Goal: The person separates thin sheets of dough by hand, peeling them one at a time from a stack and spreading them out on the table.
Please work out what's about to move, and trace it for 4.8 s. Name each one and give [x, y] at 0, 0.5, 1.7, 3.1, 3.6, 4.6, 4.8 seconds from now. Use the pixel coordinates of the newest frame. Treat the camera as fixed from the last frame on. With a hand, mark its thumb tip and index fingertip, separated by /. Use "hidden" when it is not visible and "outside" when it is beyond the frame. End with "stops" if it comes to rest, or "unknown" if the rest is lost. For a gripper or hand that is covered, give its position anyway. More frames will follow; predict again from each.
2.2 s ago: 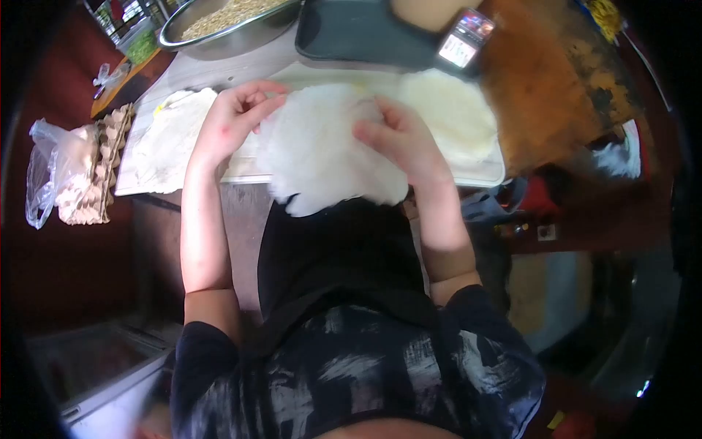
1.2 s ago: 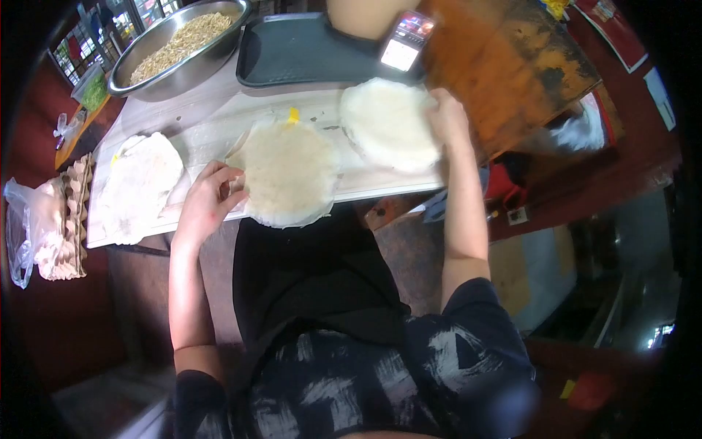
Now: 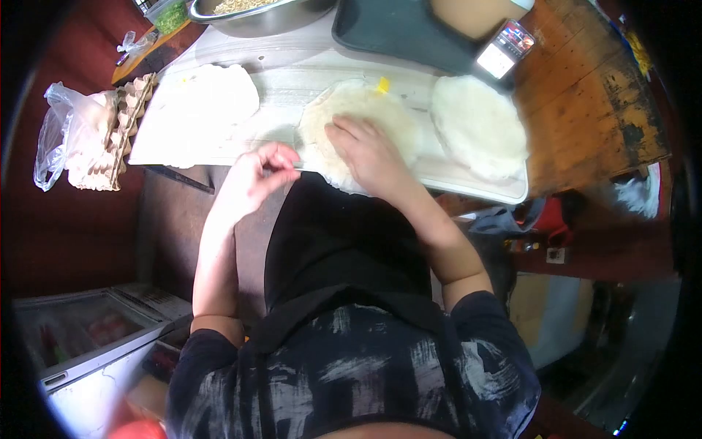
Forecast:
thin round dough sheet: [360, 135] [360, 135] [360, 135] [374, 138] stops
left hand: [296, 178]/[300, 165] [309, 149]/[308, 143] [160, 138]/[163, 133] [348, 185]/[356, 184] [346, 185]/[351, 185] [353, 187]/[354, 184] [347, 182]/[352, 186]
right hand: [347, 147]/[335, 126] [344, 146]/[333, 125] [388, 167]/[379, 151] [367, 173]/[372, 169] [370, 184]/[372, 178] [366, 167]/[370, 164] [365, 169]/[368, 166]

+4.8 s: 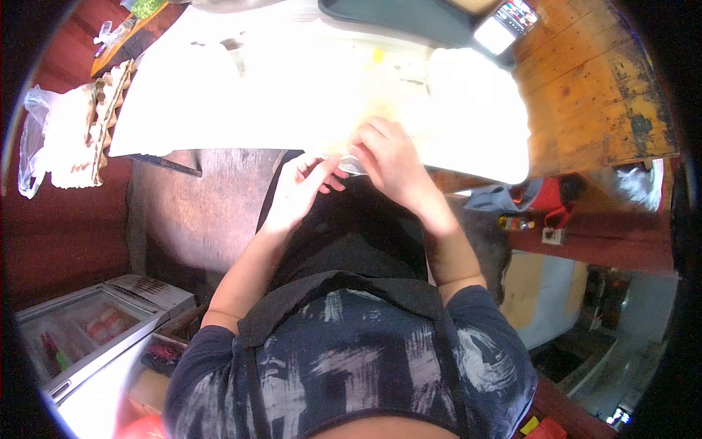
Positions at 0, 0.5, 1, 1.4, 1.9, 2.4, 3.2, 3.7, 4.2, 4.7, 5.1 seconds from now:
thin round dough sheet: [365, 110] [362, 112] [360, 109] [354, 109] [353, 107] [351, 104] [349, 103] [350, 104] [355, 108] [350, 110] [356, 117]
stack of dough sheets with yellow tag: [365, 110] [362, 112] [360, 109] [354, 109] [352, 107] [350, 104] [348, 103] [349, 105] [354, 109] [349, 111] [355, 118]
left hand: [336, 160]/[342, 164] [334, 156]/[337, 165] [327, 147]/[329, 152] [316, 136]/[312, 133] [312, 127]/[306, 121] [304, 126]/[299, 119] [300, 114]/[303, 115] [306, 108]/[305, 100] [318, 119]/[316, 99] [298, 104]/[305, 91] [306, 107]/[313, 74]
right hand: [356, 146]/[359, 142] [346, 153]/[348, 146] [350, 141]/[355, 137] [335, 132]/[338, 127] [344, 126]/[348, 124] [333, 110]/[335, 109] [328, 99]/[333, 96] [327, 101]/[329, 98] [328, 107]/[330, 98] [358, 84]/[360, 82] [333, 102]/[332, 89]

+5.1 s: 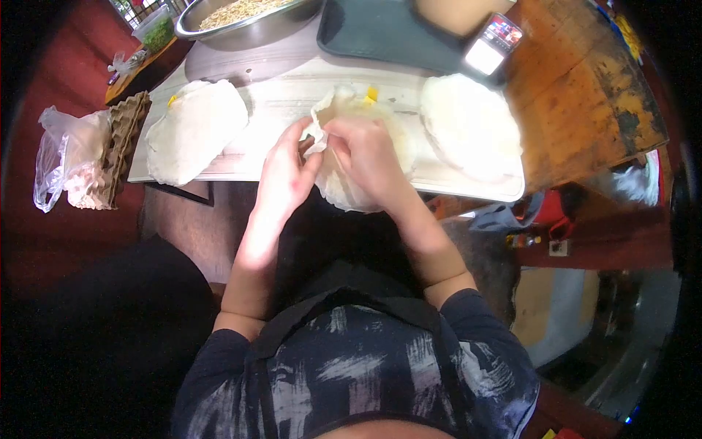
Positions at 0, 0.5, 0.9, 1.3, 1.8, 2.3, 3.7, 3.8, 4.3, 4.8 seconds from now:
thin round dough sheet: [353, 151] [349, 155] [349, 160] [346, 162] stops
stack of dough sheets with yellow tag: [353, 151] [347, 155] [346, 160] [340, 162] [341, 162] [334, 160] [338, 163] [338, 164] [333, 165] [327, 166]
left hand: [309, 144]/[313, 113] [298, 144]/[297, 121] [308, 141]/[308, 117] [293, 142]/[292, 119] [307, 140]/[310, 114] [294, 137]/[297, 122] [301, 144]/[308, 116] [304, 149]/[311, 120] [297, 146]/[305, 127] [295, 133]/[294, 118]
right hand: [333, 138]/[331, 127] [360, 123]/[358, 118] [327, 142]/[326, 132] [360, 122]/[358, 115] [326, 141]/[322, 131] [331, 136]/[338, 121] [323, 128]/[324, 118] [322, 125]/[324, 116] [335, 119]/[340, 116] [339, 118]/[342, 114]

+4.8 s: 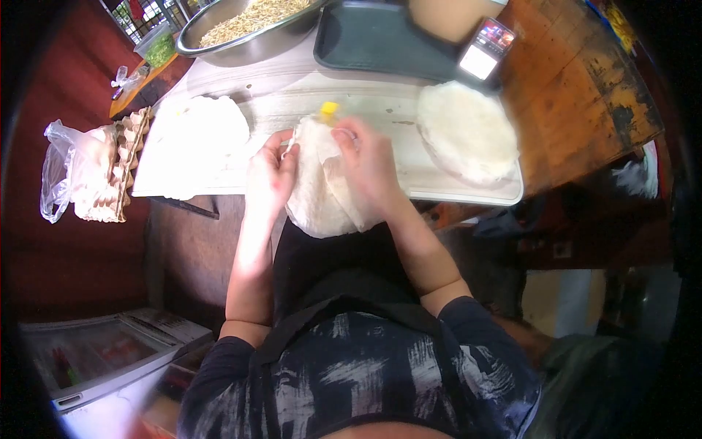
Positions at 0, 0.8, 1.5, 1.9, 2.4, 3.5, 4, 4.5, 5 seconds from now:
thin round dough sheet: [341, 177] [344, 170] [345, 164] [342, 167] [358, 146] [368, 136] [395, 127] [450, 140] [488, 148]
thin round dough sheet: hidden hidden hidden hidden hidden hidden [295, 135] [345, 134] [329, 139]
stack of dough sheets with yellow tag: [327, 178] [320, 174] [322, 171] [316, 175] [311, 167] [303, 151] [292, 137] [342, 136] [329, 141]
left hand: [294, 147]/[294, 133] [282, 132]/[285, 135] [303, 131]/[306, 127] [300, 127]/[297, 127] [275, 117]/[280, 122] [282, 96]/[280, 101] [231, 100]/[234, 115] [287, 97]/[292, 111] [274, 100]/[273, 115]
right hand: [337, 131]/[339, 127] [345, 127]/[348, 125] [349, 126]/[350, 117] [328, 123]/[329, 125] [378, 105]/[377, 114] [346, 97]/[359, 103] [417, 91]/[418, 106] [487, 110]/[491, 122] [515, 105]/[514, 117]

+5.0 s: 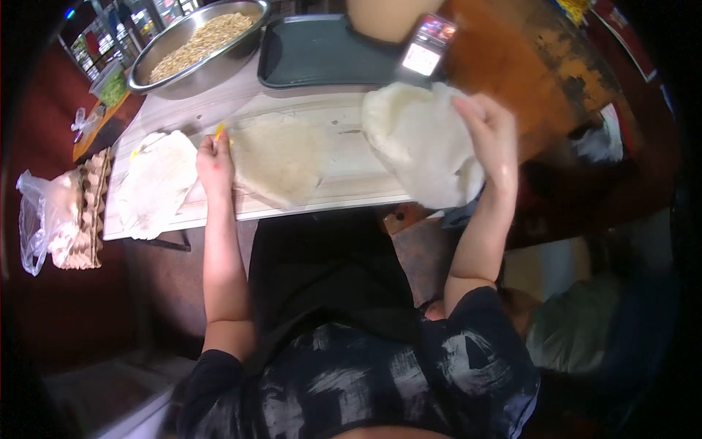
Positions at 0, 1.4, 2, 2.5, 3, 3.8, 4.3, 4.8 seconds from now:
thin round dough sheet: [432, 145] [408, 131] [415, 131] stops
thin round dough sheet: [280, 159] [275, 169] [306, 172] [315, 163] [315, 167] [314, 168] [315, 171] [314, 173]
stack of dough sheets with yellow tag: [280, 161] [275, 171] [306, 174] [315, 165] [315, 169] stops
left hand: [222, 129]/[223, 143] [228, 170]/[224, 162] [225, 167]/[210, 152] [316, 229]/[325, 229] [314, 223]/[322, 222] [314, 220]/[317, 222] [318, 221]/[321, 223] [300, 203]/[306, 214]
right hand: [456, 97]/[456, 109] [418, 99]/[423, 89] [314, 231]/[314, 198] [347, 187]/[344, 179] [331, 218]/[327, 208] [318, 216]/[324, 207] [326, 198]/[327, 194] [313, 209]/[314, 198]

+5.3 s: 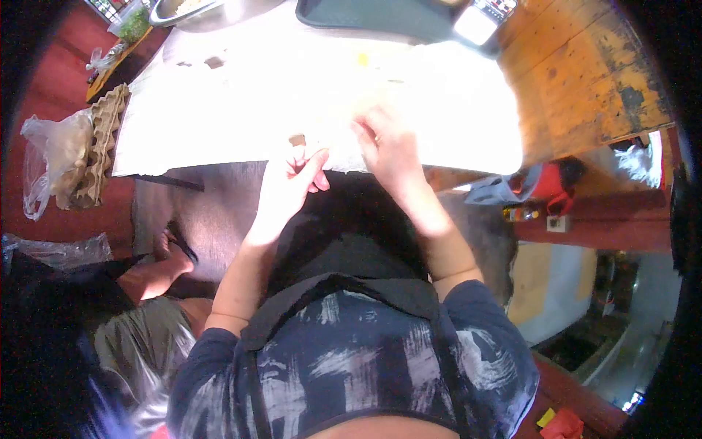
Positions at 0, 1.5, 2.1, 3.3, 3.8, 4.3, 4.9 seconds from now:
thin round dough sheet: [344, 119] [338, 124] [333, 137] [317, 136] [315, 135] [318, 130] [340, 98]
stack of dough sheets with yellow tag: [344, 119] [338, 116] [329, 131] [312, 134] [309, 133] [301, 131] [269, 119]
left hand: [325, 148]/[328, 159] [295, 130]/[289, 121] [293, 128]/[288, 107] [259, 106]/[262, 77] [274, 97]/[274, 92] [250, 94]/[251, 98] [213, 95]/[218, 99]
right hand: [357, 121]/[358, 116] [310, 128]/[309, 119] [309, 117]/[307, 111] [319, 90]/[311, 78] [291, 94]/[292, 86] [328, 77]/[332, 72] [382, 54]/[384, 58]

